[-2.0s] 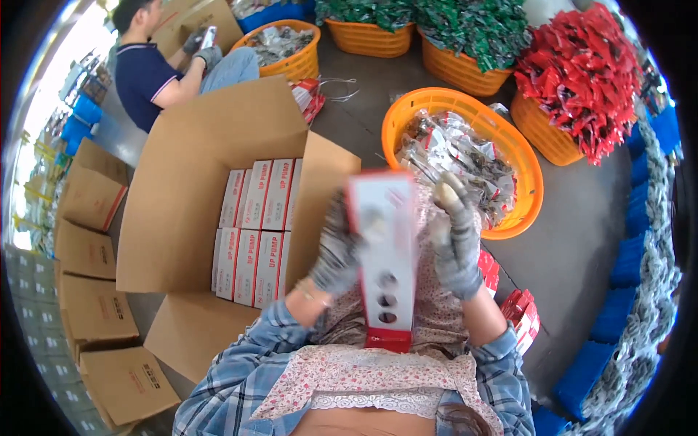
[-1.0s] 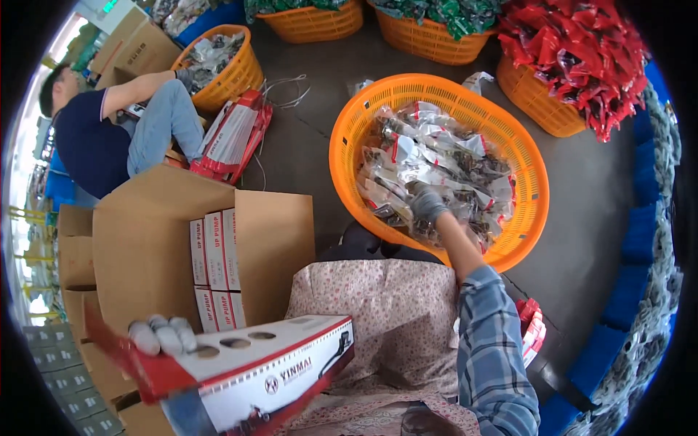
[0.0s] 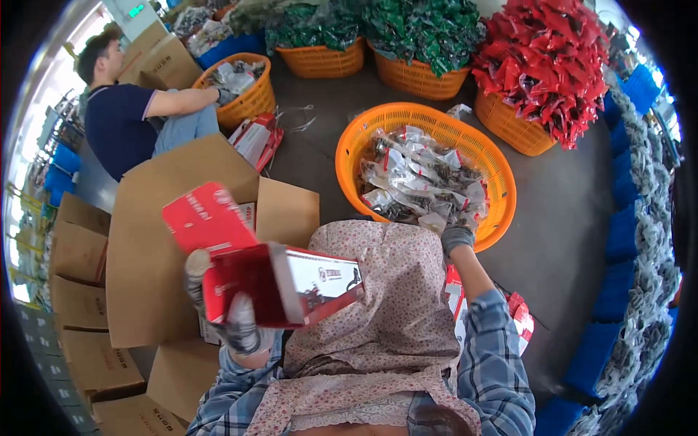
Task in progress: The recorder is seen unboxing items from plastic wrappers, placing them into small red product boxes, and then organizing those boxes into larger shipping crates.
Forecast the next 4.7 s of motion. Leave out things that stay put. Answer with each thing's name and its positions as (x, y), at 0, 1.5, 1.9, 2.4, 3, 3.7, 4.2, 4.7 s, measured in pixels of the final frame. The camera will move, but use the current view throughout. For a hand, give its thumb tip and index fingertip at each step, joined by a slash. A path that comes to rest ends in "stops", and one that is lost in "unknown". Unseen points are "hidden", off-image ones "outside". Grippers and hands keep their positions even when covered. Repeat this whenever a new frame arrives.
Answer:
red and white product box: (278, 281) (377, 252) (317, 262) (347, 238) (274, 264) (381, 289) (368, 290) (339, 258)
pump part in clear plastic bag: (436, 213) (375, 288) (313, 300) (319, 295) (285, 282) hidden hidden hidden
left hand: (238, 303)/(193, 253) (408, 294)/(332, 232) (364, 331)/(268, 250) (334, 260)/(333, 184) (309, 301)/(252, 247) (380, 297)/(355, 261) (367, 318)/(362, 288) (325, 311)/(298, 242)
right hand: (444, 233)/(453, 228) (497, 349)/(492, 298) (310, 133)/(282, 72) (321, 274)/(314, 222) (347, 270)/(336, 202) (388, 324)/(380, 259) (370, 348)/(358, 287) (355, 324)/(352, 252)

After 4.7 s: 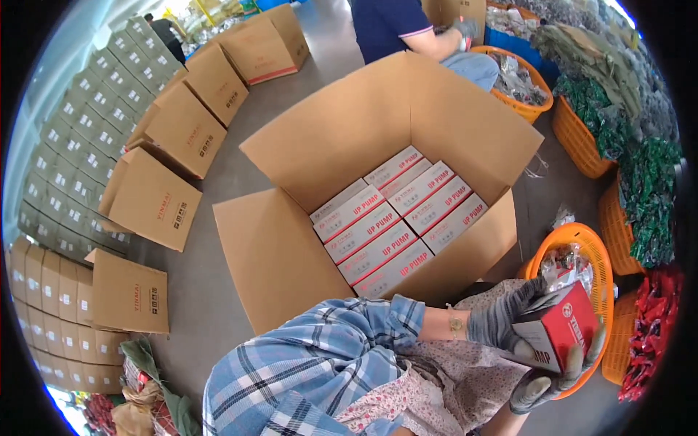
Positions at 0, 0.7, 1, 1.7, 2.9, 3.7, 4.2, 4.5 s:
red and white product box: (556, 330) (406, 170) stops
red and white product box: hidden hidden hidden (455, 410) (537, 363) (535, 384) (511, 381) (525, 396)
left hand: (527, 357)/(558, 299) (389, 173)/(376, 168) (362, 192)/(362, 187) (420, 200)/(417, 186) (538, 349)/(569, 311) (512, 365)/(571, 349) (541, 354)/(564, 324) (556, 372)/(576, 347)
right hand: (543, 384)/(590, 346) (528, 422)/(537, 418) outside (446, 419)/(454, 431) (564, 359)/(589, 353) (562, 352)/(585, 337) (559, 359)/(566, 349) (584, 373)/(594, 355)

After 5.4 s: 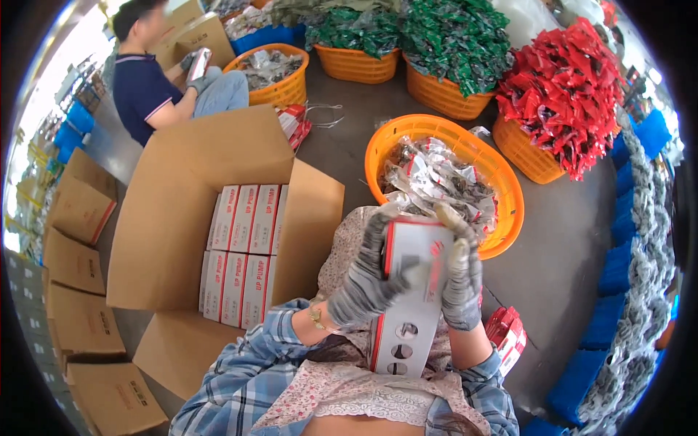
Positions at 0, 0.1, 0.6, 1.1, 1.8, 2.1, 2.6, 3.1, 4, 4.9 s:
red and white product box: (409, 294) (388, 272) (335, 184) (335, 216) (341, 198) (348, 195) (342, 203) (411, 158) (377, 175) (376, 206)
pump part in clear plastic bag: hidden hidden hidden (438, 212) (472, 257) (457, 245) (473, 216) (565, 197) (380, 178) hidden
left hand: (413, 252)/(400, 215) (375, 221)/(369, 193) (292, 205)/(274, 157) (247, 163)/(280, 168) (297, 185)/(312, 160) (334, 200)/(333, 170) (302, 224)/(274, 183) (420, 171)/(383, 114) (387, 205)/(360, 140) (381, 248)/(367, 192)
right hand: (450, 244)/(437, 223) (434, 245)/(422, 226) (356, 246)/(379, 176) (428, 201)/(431, 196) (484, 253)/(488, 252) (459, 237)/(469, 230) (482, 235)/(479, 229) (577, 266)/(574, 246) (424, 159)/(426, 121) (398, 247)/(403, 188)

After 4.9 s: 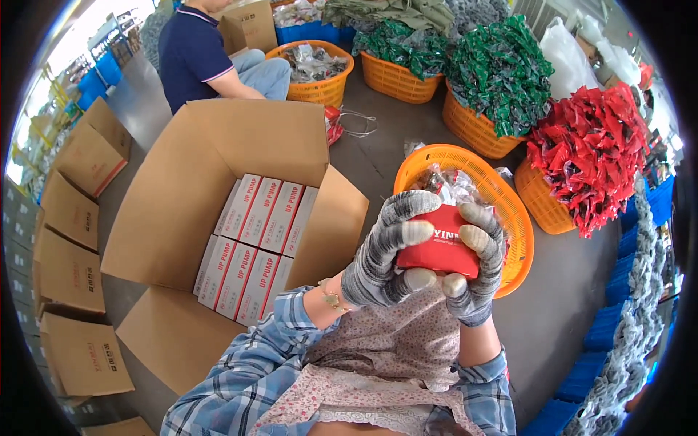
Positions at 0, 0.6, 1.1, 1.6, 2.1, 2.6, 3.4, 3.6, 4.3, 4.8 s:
red and white product box: (438, 245) (426, 237) (427, 228) (406, 229) (209, 199) (200, 257) (188, 252) (189, 256) (204, 260) (204, 260)
red and white product box: (465, 336) (465, 336) (465, 336) (465, 336) (465, 336) (465, 336) (465, 336) (465, 336) (453, 357) (449, 351)
left hand: (433, 285)/(437, 231) (421, 300)/(432, 231) (420, 281)/(426, 236) (419, 283)/(418, 250) (280, 218)/(271, 194) (193, 261)/(186, 265) (197, 277)/(195, 270) (198, 281)/(194, 274) (269, 230)/(269, 230) (258, 231)/(259, 230)
right hand: (450, 287)/(465, 232) (421, 297)/(456, 238) (444, 283)/(449, 242) (463, 298)/(436, 251) (473, 252)/(490, 215) (511, 288)/(512, 283) (479, 295)/(469, 306) (475, 311)/(465, 317) (443, 362)/(456, 367) (434, 364)/(451, 367)

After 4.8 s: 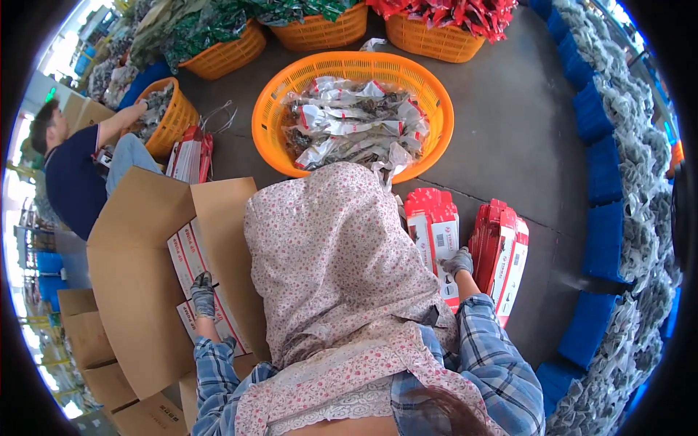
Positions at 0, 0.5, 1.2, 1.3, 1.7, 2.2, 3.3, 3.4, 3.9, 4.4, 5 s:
red and white product box: (435, 245) (458, 132) (299, 259) (296, 262) (253, 277) (272, 289) (284, 303) (284, 303) (246, 256) (188, 196) (193, 205)
pump part in clear plastic bag: hidden hidden hidden hidden hidden hidden hidden hidden (288, 138) (334, 120) (420, 142)
left hand: (209, 274)/(210, 272) (182, 237)/(203, 222) (295, 244)/(272, 210) (301, 253)/(267, 202) (268, 306)/(219, 187) (263, 280)/(241, 214) (275, 280)/(259, 265) (276, 282)/(260, 266) (190, 204)/(215, 181) (157, 237)/(118, 216) (186, 237)/(145, 210)
right hand: (441, 262)/(462, 252) (494, 156)/(489, 155) (321, 225)/(320, 201) (325, 237)/(326, 215) (219, 288)/(207, 269) (277, 268)/(274, 242) (285, 280)/(277, 256) (284, 282)/(276, 257) (263, 257)/(232, 252) (342, 130)/(357, 119) (437, 177)/(434, 177)

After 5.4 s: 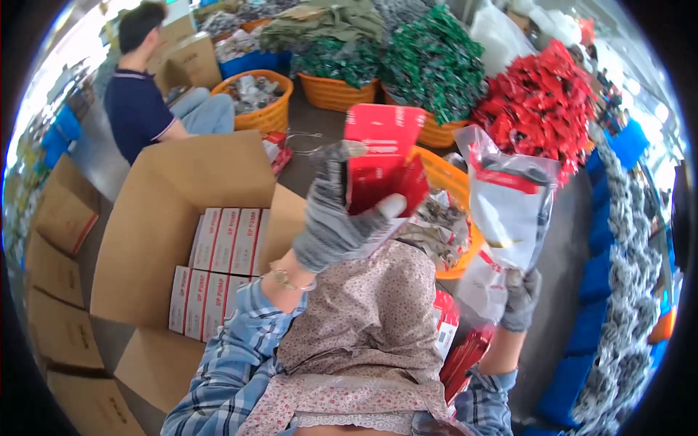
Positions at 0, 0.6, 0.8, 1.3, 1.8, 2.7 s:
red and white product box: (382, 191) (413, 222) (358, 188) (344, 187) (351, 210) (343, 205)
pump part in clear plastic bag: (508, 207) (415, 228) (349, 195) (343, 193) hidden hidden
left hand: (395, 202)/(367, 153) (433, 255)/(404, 191) (378, 214)/(342, 162) (349, 202)/(338, 166) (356, 235)/(349, 198) (348, 244)/(337, 211)
right hand: (511, 270)/(510, 258) (419, 224)/(414, 197) (373, 183)/(373, 140) (350, 194)/(355, 163) (367, 248)/(370, 197) (388, 226)/(364, 212)

